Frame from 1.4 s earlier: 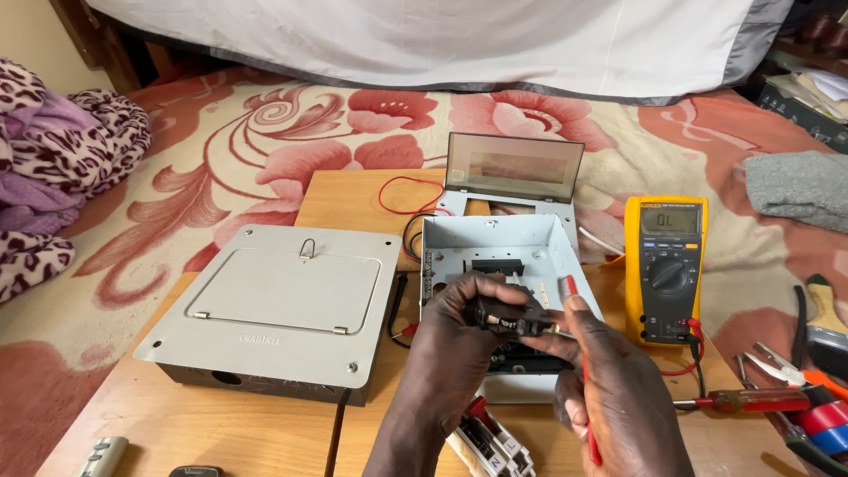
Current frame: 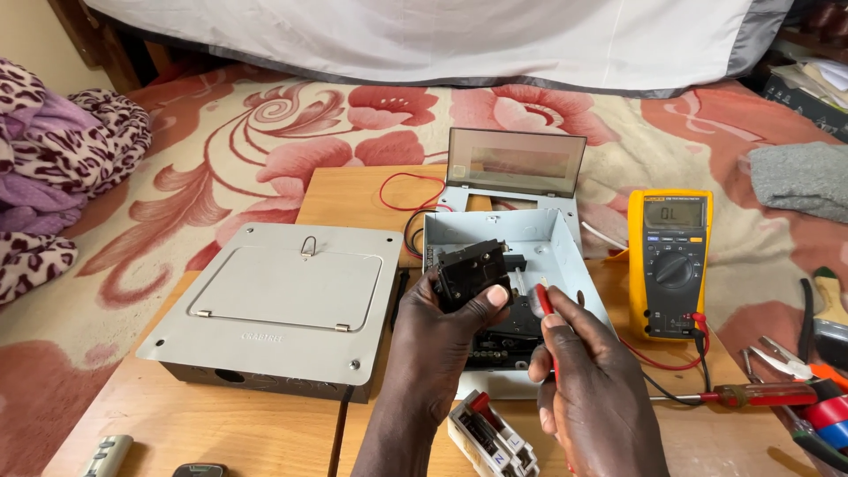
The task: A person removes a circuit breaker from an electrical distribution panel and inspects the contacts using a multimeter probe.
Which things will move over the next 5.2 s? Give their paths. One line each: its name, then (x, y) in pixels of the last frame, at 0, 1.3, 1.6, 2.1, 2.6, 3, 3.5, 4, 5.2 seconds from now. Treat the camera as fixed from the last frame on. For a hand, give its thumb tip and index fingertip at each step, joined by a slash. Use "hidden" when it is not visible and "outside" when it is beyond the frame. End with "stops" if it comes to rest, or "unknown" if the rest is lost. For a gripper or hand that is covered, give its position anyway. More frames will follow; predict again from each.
black circuit breaker: (472, 276) (475, 277) (490, 290) (476, 275) (465, 272) (477, 285) (488, 296) (490, 300) (483, 291)
red toothbrush: (555, 364) (546, 360) (546, 368) (551, 376) (540, 383) (555, 374) (574, 343) (564, 331) (569, 330)
left hand: (505, 289)/(490, 267) (505, 294)/(488, 273) (519, 311)/(511, 276) (503, 290)/(490, 269) (493, 285)/(478, 272) (463, 265)/(481, 280) (466, 272)/(484, 278) (459, 260)/(502, 287) (450, 254)/(456, 277)
right hand: (551, 318)/(540, 288) (541, 327)/(530, 285) (534, 325)/(526, 290) (548, 330)/(525, 299) (530, 335)/(508, 306) (549, 330)/(528, 299) (566, 313)/(547, 322) (528, 314)/(521, 268) (550, 307)/(542, 334)

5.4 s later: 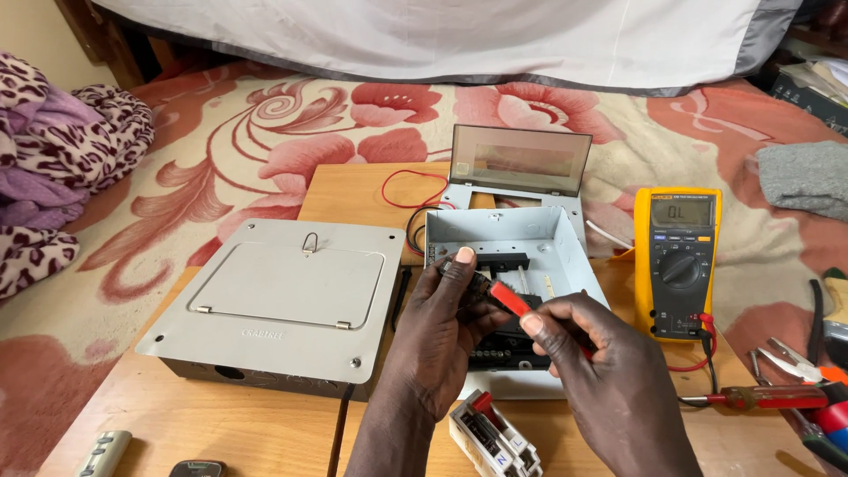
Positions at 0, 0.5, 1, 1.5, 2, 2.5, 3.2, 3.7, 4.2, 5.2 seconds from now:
black circuit breaker: (482, 286) (476, 289) (480, 293) (504, 292) (513, 296) (515, 294) (514, 293) (515, 293) (513, 293) (505, 288)
red toothbrush: (559, 335) (562, 336) (572, 348) (574, 341) stops
left hand: (466, 252)/(469, 277) (460, 255)/(465, 268) (453, 253)/(463, 279) (486, 265)/(513, 277) (505, 285)/(519, 265) (503, 288)/(510, 265) (504, 289)/(507, 264) (505, 293)/(500, 256) (504, 286)/(509, 258) (498, 313)/(499, 243)
right hand: (532, 317)/(530, 333) (521, 320)/(527, 347) (536, 333)/(551, 338) (529, 319)/(528, 313) (528, 315)/(534, 294) (531, 315)/(533, 292) (532, 314)/(534, 293) (532, 314)/(534, 295) (529, 315)/(533, 295) (510, 330)/(526, 301)

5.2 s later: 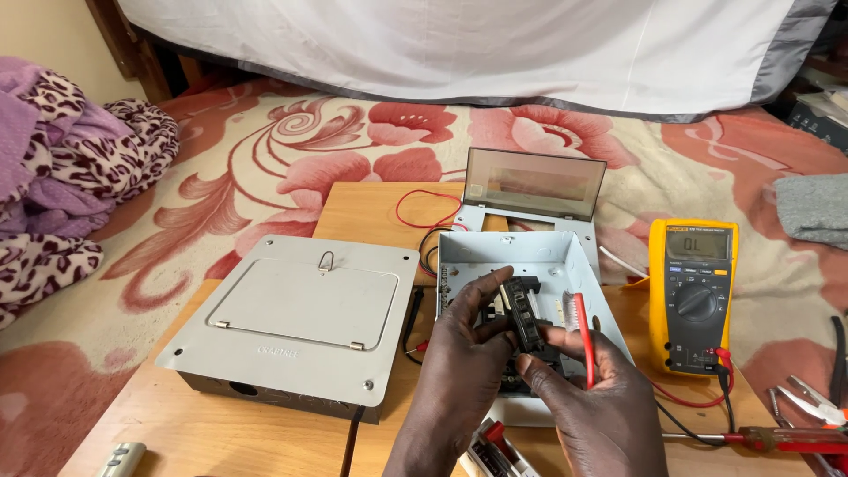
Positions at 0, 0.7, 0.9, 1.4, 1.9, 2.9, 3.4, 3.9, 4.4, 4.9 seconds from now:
red toothbrush: (590, 371) (584, 373) (583, 372) (591, 370) (589, 369) (598, 367) (596, 366) (596, 367) (598, 370) (562, 365)
left hand: (512, 342)/(513, 271) (507, 345)/(516, 271) (503, 347)/(520, 272) (513, 326)/(537, 319) (512, 306)/(550, 316) (527, 331)/(506, 280) (526, 334)/(512, 276) (524, 335)/(514, 277) (523, 308)/(504, 275) (482, 285)/(493, 299)
right hand: (523, 360)/(540, 330) (515, 362)/(536, 339) (512, 358)/(535, 337) (525, 351)/(537, 324) (537, 341)/(544, 318) (553, 341)/(548, 324) (558, 333)/(565, 304) (555, 336)/(560, 315) (532, 349)/(536, 326) (560, 335)/(545, 329)

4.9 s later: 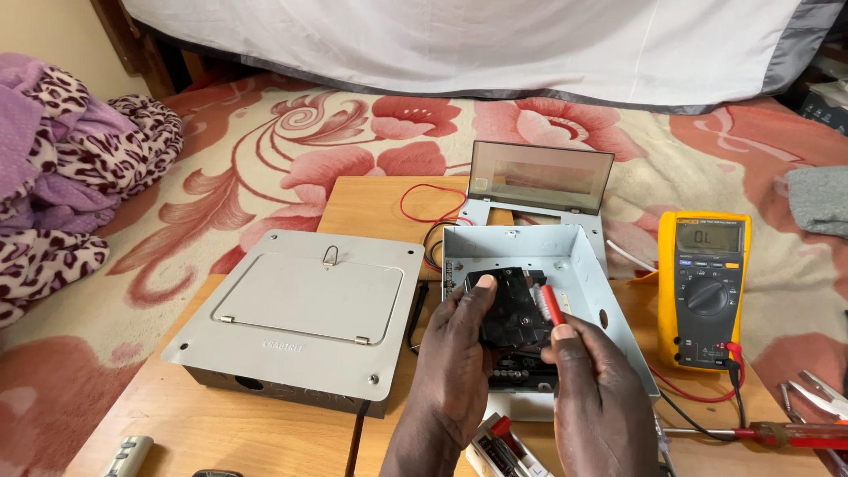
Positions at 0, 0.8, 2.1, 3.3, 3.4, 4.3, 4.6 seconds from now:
black circuit breaker: (509, 309) (485, 294) (492, 300) (494, 300) (505, 305) (505, 310) (499, 306)
red toothbrush: (568, 359) (560, 378) (560, 385) (558, 387) (557, 390) (566, 388) (565, 392)
left hand: (487, 278)/(498, 293) (525, 311)/(505, 278) (532, 320)/(512, 294) (529, 322)/(512, 289) (538, 328)/(522, 292) (539, 337)/(523, 299) (535, 329)/(516, 295)
right hand: (566, 329)/(551, 323) (567, 335)/(550, 300) (554, 348)/(532, 315) (557, 352)/(541, 318) (564, 343)/(554, 311) (566, 346)/(539, 314) (558, 351)/(536, 317)

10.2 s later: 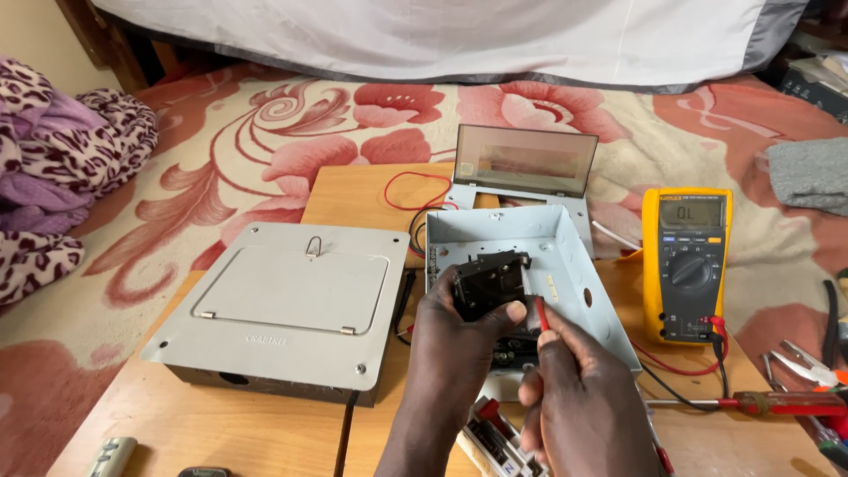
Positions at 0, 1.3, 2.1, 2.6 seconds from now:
black circuit breaker: (488, 285) (481, 280) (480, 284) (506, 295)
red toothbrush: (553, 372) (584, 366) (546, 454) (546, 454)
left hand: (524, 310)/(505, 279) (504, 283)/(492, 266) (473, 264)/(487, 270) (467, 260)/(518, 276)
right hand: (549, 336)/(528, 302) (586, 333)/(567, 325) (552, 372)/(558, 374) (526, 348)/(537, 300)

